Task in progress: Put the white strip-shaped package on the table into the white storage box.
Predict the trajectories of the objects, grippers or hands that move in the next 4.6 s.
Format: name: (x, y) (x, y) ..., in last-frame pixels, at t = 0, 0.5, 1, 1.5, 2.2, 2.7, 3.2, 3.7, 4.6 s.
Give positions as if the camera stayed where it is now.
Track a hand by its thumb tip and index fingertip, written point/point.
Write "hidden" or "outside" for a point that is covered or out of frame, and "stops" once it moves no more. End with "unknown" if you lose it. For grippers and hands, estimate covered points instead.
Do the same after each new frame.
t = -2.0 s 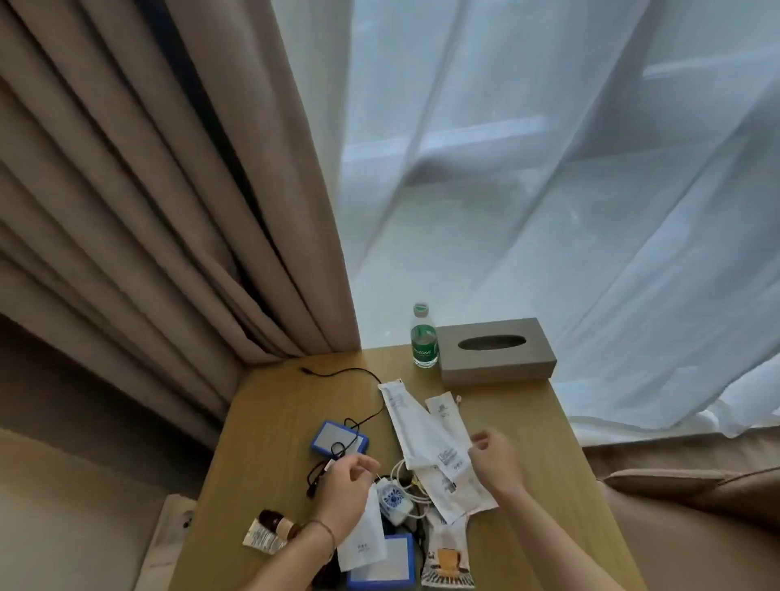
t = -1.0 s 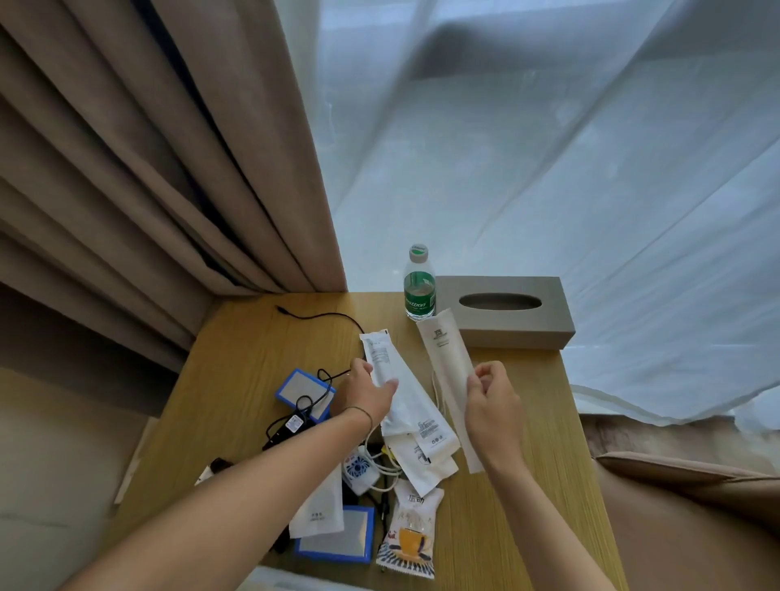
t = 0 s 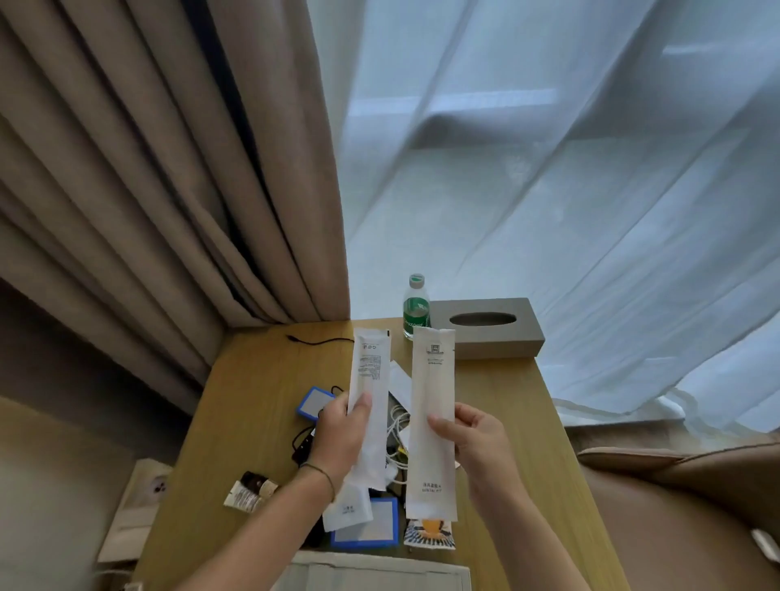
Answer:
long white packet with logo: (433, 423) (373, 577) outside outside outside outside stops
long white packet with printed text: (369, 408) (278, 529) outside outside outside outside outside outside outside
long flat white packet: (401, 384) (401, 384) (401, 384) (401, 384) (401, 384) (401, 384) (401, 384) (401, 384) (411, 396)
left hand: (365, 393)/(377, 405) (276, 515)/(282, 516) (226, 585)/(231, 577) outside outside outside outside outside (315, 487)/(324, 484)
right hand: (425, 419)/(425, 409) (365, 578)/(366, 547) outside outside outside outside outside (416, 535)/(397, 534) (413, 413)/(417, 395)

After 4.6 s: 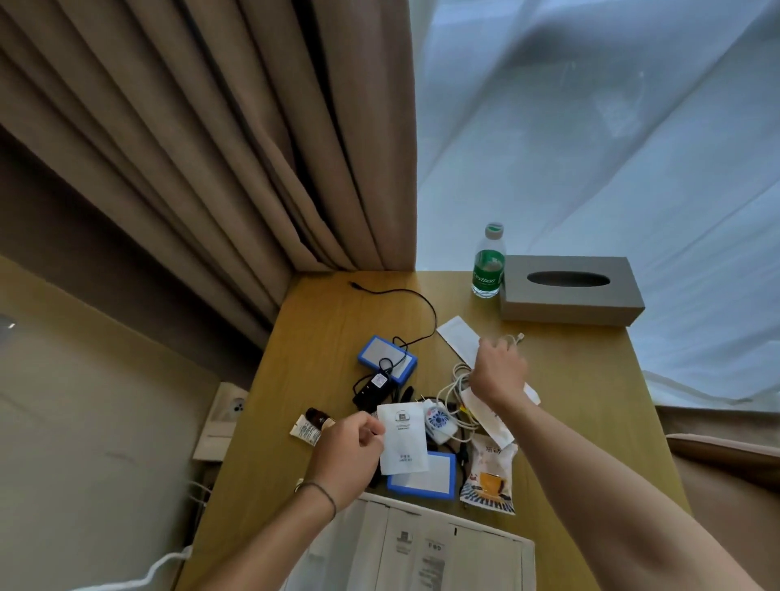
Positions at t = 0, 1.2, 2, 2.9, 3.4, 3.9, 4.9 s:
long flat white packet: (478, 355) (474, 412) outside outside outside outside outside
small white sachet with logo: (402, 437) (398, 413) (307, 572) outside outside outside outside
left hand: (375, 433)/(384, 432) (406, 424)/(395, 384) (323, 562)/(318, 539) outside/(279, 590) outside/(299, 576) outside outside/(415, 589)
right hand: (478, 373)/(484, 354) (480, 389)/(479, 399) outside outside outside outside (443, 563)/outside

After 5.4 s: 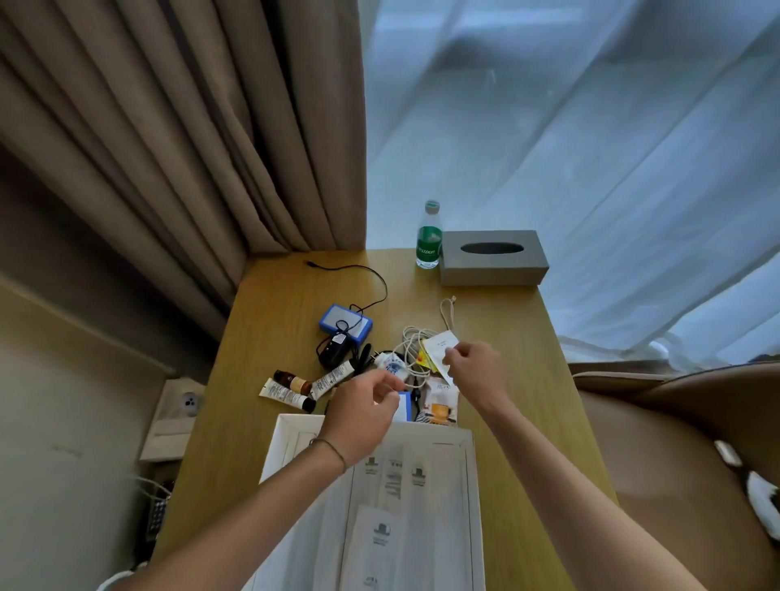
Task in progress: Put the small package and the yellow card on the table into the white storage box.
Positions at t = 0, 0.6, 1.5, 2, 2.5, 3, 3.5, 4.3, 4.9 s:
small white sachet with QR code: (440, 352) (446, 358) (505, 378) (502, 381) (408, 462) (374, 483) (382, 470) hidden hidden
packet with orange cup picture: (439, 403) (439, 403) (454, 404) (455, 378) (366, 375) (300, 422) (326, 469) (413, 486) (403, 476)
left hand: (395, 392)/(407, 390) (403, 374)/(412, 374) (452, 401)/(435, 380) (468, 374)/(455, 370) (371, 361)/(365, 368) (306, 408)/(306, 404) (324, 448)/(326, 433) (415, 470)/(410, 470) (397, 436)/(410, 419)
right hand: (452, 352)/(450, 369) (445, 360)/(460, 334) (504, 367)/(502, 367) (506, 385)/(499, 367) (406, 468)/(409, 453) (378, 500)/(384, 486) (380, 490)/(395, 488) (446, 449)/(437, 451) (452, 364)/(443, 368)

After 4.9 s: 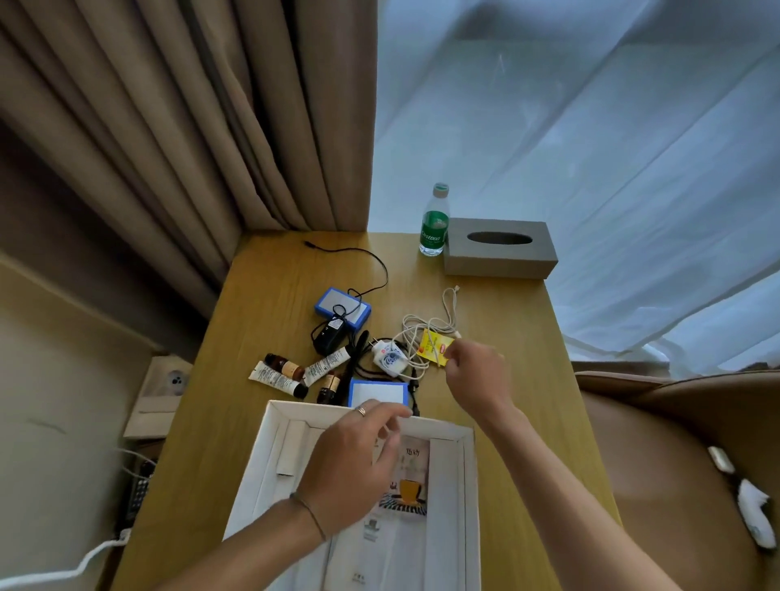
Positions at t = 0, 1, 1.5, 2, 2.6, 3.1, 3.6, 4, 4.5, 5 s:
yellow tea sachet: (435, 347) (445, 346) (465, 363) (415, 433) (394, 557) (397, 577) (392, 564) stops
white tube with black cap: (327, 366) hidden hidden hidden (298, 341) (288, 418) (295, 516) (293, 549) (294, 546) (295, 542)
left hand: (396, 430)/(411, 413) (332, 361)/(344, 360) (332, 358)/(347, 345) (340, 354)/(338, 353) (307, 330)/(298, 320) (301, 405)/(292, 389) (320, 500)/(319, 469) (307, 515)/(310, 493) (303, 505)/(308, 487) (218, 414)/(230, 405)
right hand: (456, 357)/(446, 360) (451, 354)/(453, 364) (459, 347)/(454, 354) (415, 406)/(418, 422) (394, 527)/(389, 533) (406, 529)/(392, 533) (367, 496)/(358, 488) (357, 495)/(348, 490) (340, 444)/(328, 446) (292, 367)/(291, 374)

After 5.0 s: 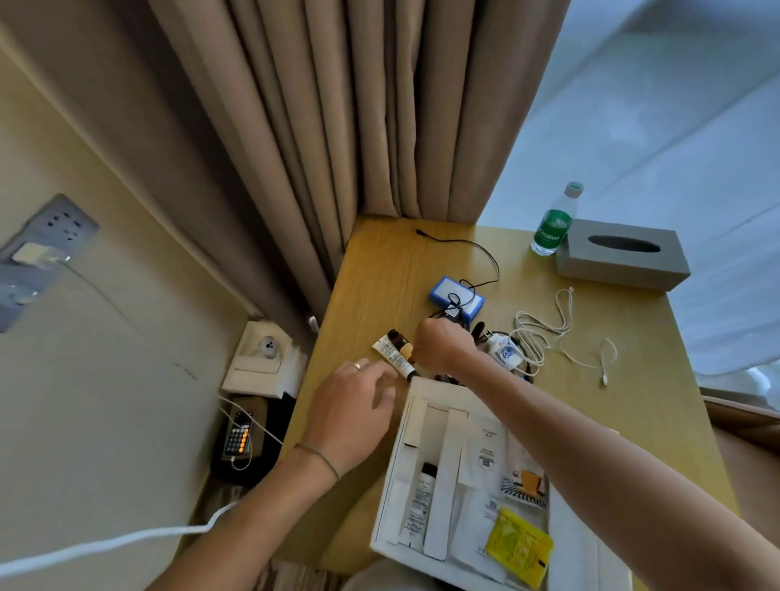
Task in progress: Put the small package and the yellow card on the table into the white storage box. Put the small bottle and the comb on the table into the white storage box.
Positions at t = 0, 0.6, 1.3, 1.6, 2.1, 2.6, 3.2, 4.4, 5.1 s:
white tube with black cap: (394, 357) (389, 354) (438, 325) (454, 340) (447, 371) (453, 454) (433, 508) (414, 505) (414, 505)
small brown bottle: (401, 344) (401, 344) (401, 354) (405, 355) (408, 349) (395, 360) (390, 378) (382, 374) (378, 409)
small brown bottle: (447, 372) (447, 372) (447, 372) (447, 372) (447, 372) (447, 372) (447, 372) hidden (428, 338)
left hand: (391, 382)/(399, 376) (333, 384)/(340, 378) (383, 358)/(399, 338) (389, 360)/(404, 343) (409, 358)/(406, 348) (401, 373)/(393, 356) (397, 383)/(391, 359) (378, 352)/(397, 359) (388, 394)/(386, 379)
right hand: (429, 348)/(431, 354) (406, 377)/(409, 360) (439, 335)/(439, 357) (457, 355)/(455, 377) (469, 398)/(469, 407) (468, 479)/(465, 497) (430, 535)/(442, 552) (448, 361)/(437, 359) (429, 361)/(432, 350)

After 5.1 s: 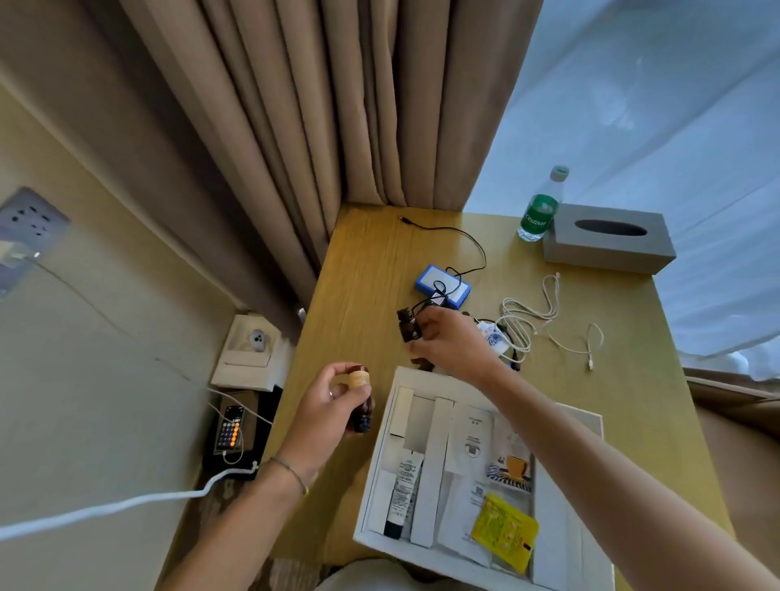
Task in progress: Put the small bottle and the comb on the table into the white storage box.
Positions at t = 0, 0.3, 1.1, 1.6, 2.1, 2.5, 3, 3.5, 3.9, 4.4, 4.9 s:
small brown bottle: (360, 398) (365, 401) (378, 412) (417, 412) (422, 420) (423, 421) (434, 417) stops
small brown bottle: (409, 325) (425, 411) (417, 425) (416, 424) (415, 422) (415, 422) (415, 422) (415, 422) (415, 422) hidden hidden
black comb: (452, 332) (452, 332) (452, 332) (452, 332) (452, 332) (452, 332) (452, 332) (450, 339) (447, 331) (501, 355) (519, 436)
left hand: (368, 383)/(366, 368) (369, 380)/(368, 372) (387, 398)/(378, 383) (401, 384)/(390, 386) (385, 411)/(386, 420) (387, 389)/(386, 379) (467, 332)/(476, 332) (448, 350)/(435, 337) (455, 336)/(444, 326) (482, 356)/(479, 368) (494, 425)/(499, 425)
right hand: (410, 348)/(414, 338) (420, 412)/(423, 409) (424, 414)/(412, 418) (406, 418)/(410, 429) (417, 426)/(432, 435) (408, 417)/(436, 439) (504, 330)/(514, 354) (525, 335)/(524, 348) (548, 338)/(542, 342) (534, 317)/(515, 296) (530, 321)/(518, 312)

